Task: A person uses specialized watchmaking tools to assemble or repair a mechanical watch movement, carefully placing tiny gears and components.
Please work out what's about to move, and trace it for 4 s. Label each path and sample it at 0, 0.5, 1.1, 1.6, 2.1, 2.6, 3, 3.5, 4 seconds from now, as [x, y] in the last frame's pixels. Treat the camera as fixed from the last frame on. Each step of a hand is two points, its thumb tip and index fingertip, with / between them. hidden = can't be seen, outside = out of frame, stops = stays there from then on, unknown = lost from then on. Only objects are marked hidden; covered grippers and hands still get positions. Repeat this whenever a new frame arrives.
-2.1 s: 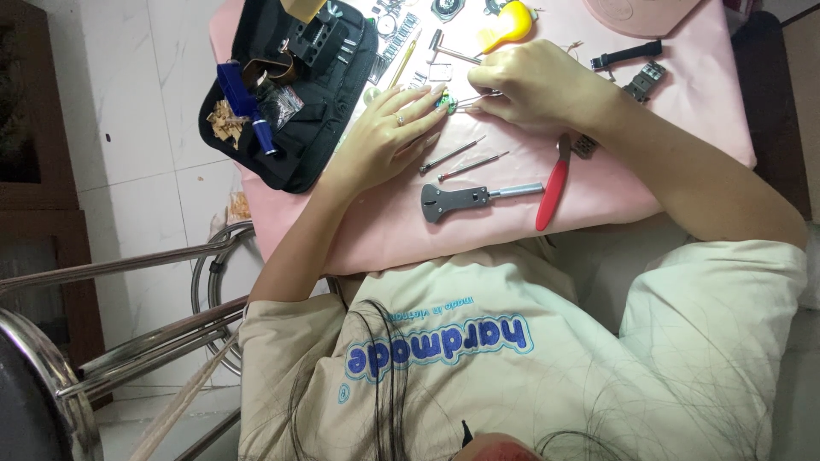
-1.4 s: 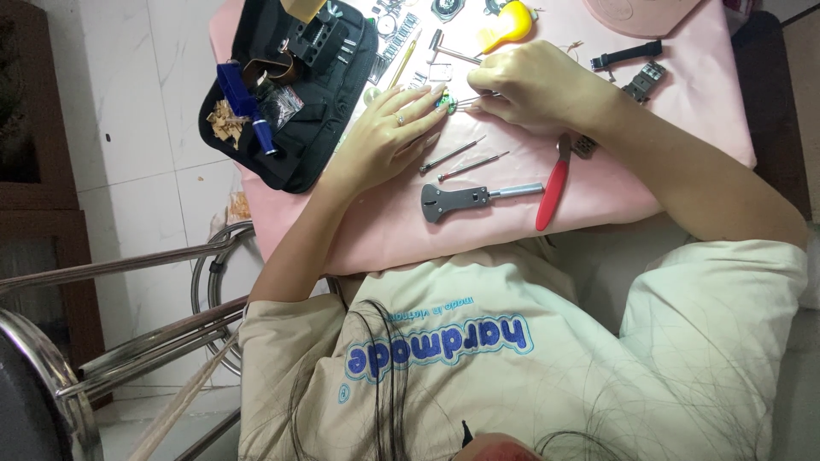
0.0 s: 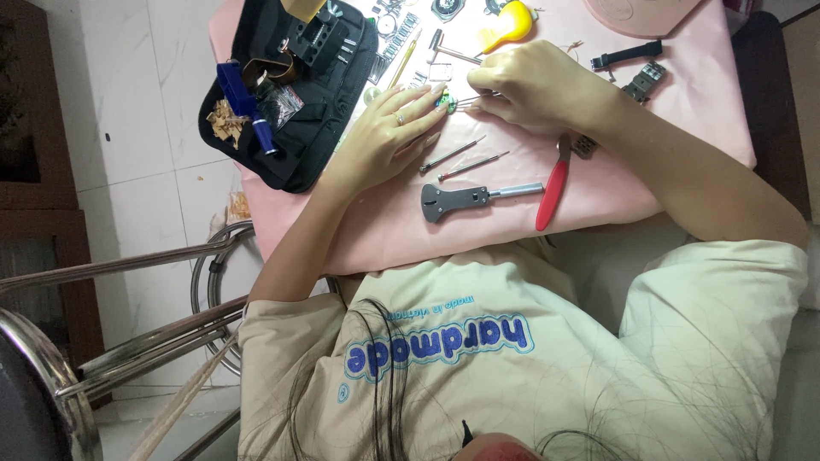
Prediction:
metal tweezers: [477, 99] [477, 98] [476, 99] [474, 99] [473, 98] [473, 96] [472, 95] [471, 86] [475, 72]
round green watch circuit board: [445, 101] [445, 101] [445, 101] [444, 100] [445, 97] [444, 96] [444, 94] [446, 79] [449, 65]
left hand: [433, 138]/[446, 106] [433, 136]/[446, 107] [433, 137]/[446, 106] [434, 137]/[446, 106] [433, 128]/[445, 97] [429, 125]/[440, 93] [428, 122]/[440, 89] [427, 120]/[437, 88] [430, 126]/[438, 87]
right hand: [477, 106]/[495, 89] [477, 106]/[494, 89] [477, 106]/[494, 89] [475, 101]/[494, 89] [472, 99]/[494, 89] [473, 98]/[493, 85] [474, 94]/[494, 84] [478, 79]/[497, 74] [483, 65]/[499, 59]

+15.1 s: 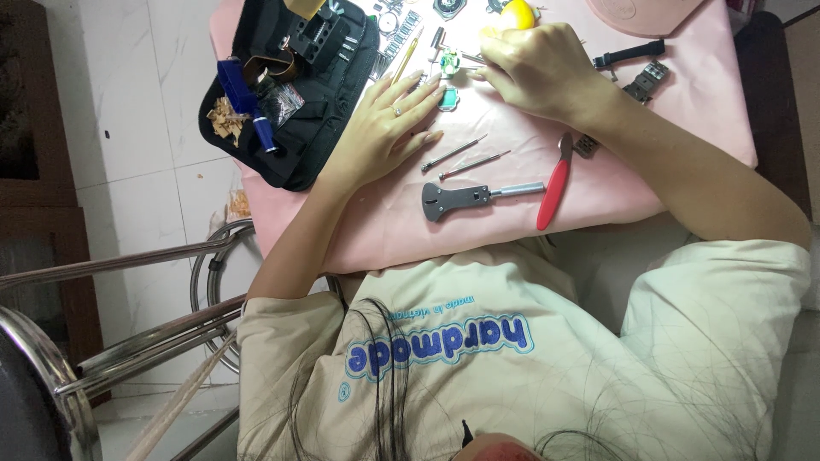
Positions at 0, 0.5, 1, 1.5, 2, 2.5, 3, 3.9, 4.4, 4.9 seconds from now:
metal tweezers: [477, 69] [477, 69] [475, 71] [477, 73] [477, 77] [477, 77] [477, 77] [478, 75] [471, 70] outside
round green watch circuit board: [450, 61] [448, 62] [449, 63] [451, 68] [451, 71] [451, 71] [451, 71] [451, 69] [445, 62] outside
left hand: [437, 137]/[443, 88] [437, 136]/[443, 89] [436, 136]/[442, 89] [437, 136]/[442, 88] [436, 136]/[442, 88] [437, 136]/[442, 88] [436, 137]/[442, 89] [437, 135]/[442, 86] [428, 129]/[436, 80] [425, 39]/outside
right hand: [486, 64]/[502, 62] [485, 64]/[503, 64] [485, 65]/[503, 64] [484, 69]/[498, 62] [478, 80]/[501, 70] [478, 81]/[500, 70] [478, 82]/[500, 68] [479, 78]/[500, 68] [473, 74]/[494, 66] outside

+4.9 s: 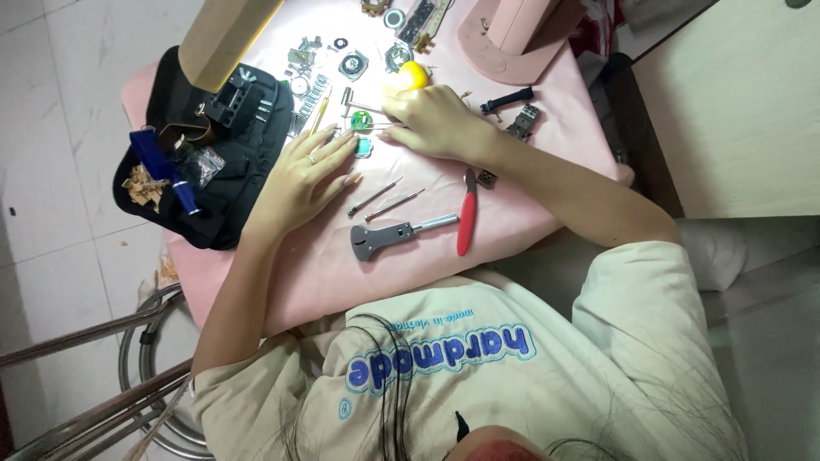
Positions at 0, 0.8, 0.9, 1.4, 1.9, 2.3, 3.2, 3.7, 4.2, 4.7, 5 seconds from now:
metal tweezers: [386, 125] [373, 75] [373, 74] [362, 72] [356, 78] [354, 83] [358, 102] [366, 184] [371, 215] stops
round green watch circuit board: [361, 120] [347, 69] [345, 68] [336, 67] [329, 72] [328, 78] [332, 99] [345, 179] [351, 210] stops
left hand: [353, 178]/[355, 137] [332, 129]/[339, 88] [331, 130]/[338, 88] [327, 131]/[328, 89] [320, 137]/[320, 94] [314, 139]/[319, 98] [321, 159]/[322, 115] [335, 232]/[334, 193] [341, 262]/[340, 224] stops
right hand: [384, 129]/[401, 119] [374, 81]/[390, 65] [372, 79]/[389, 65] [363, 80]/[379, 64] [356, 85]/[373, 69] [355, 88]/[371, 75] [359, 109]/[375, 94] [366, 188]/[382, 174] [370, 218]/[384, 205] stops

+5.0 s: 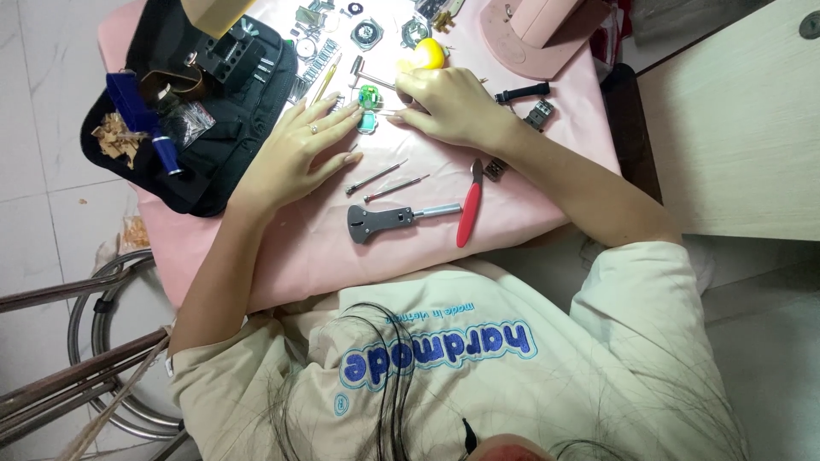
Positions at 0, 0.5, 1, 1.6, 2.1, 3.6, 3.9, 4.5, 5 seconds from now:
metal tweezers: [393, 109] [387, 103] [384, 96] stops
round green watch circuit board: [369, 97] [361, 91] [359, 85] stops
left hand: [356, 160]/[362, 113] [350, 154]/[352, 109] [349, 150]/[350, 101] stops
right hand: [393, 114]/[412, 100] [385, 109]/[404, 93] [385, 102]/[402, 86] stops

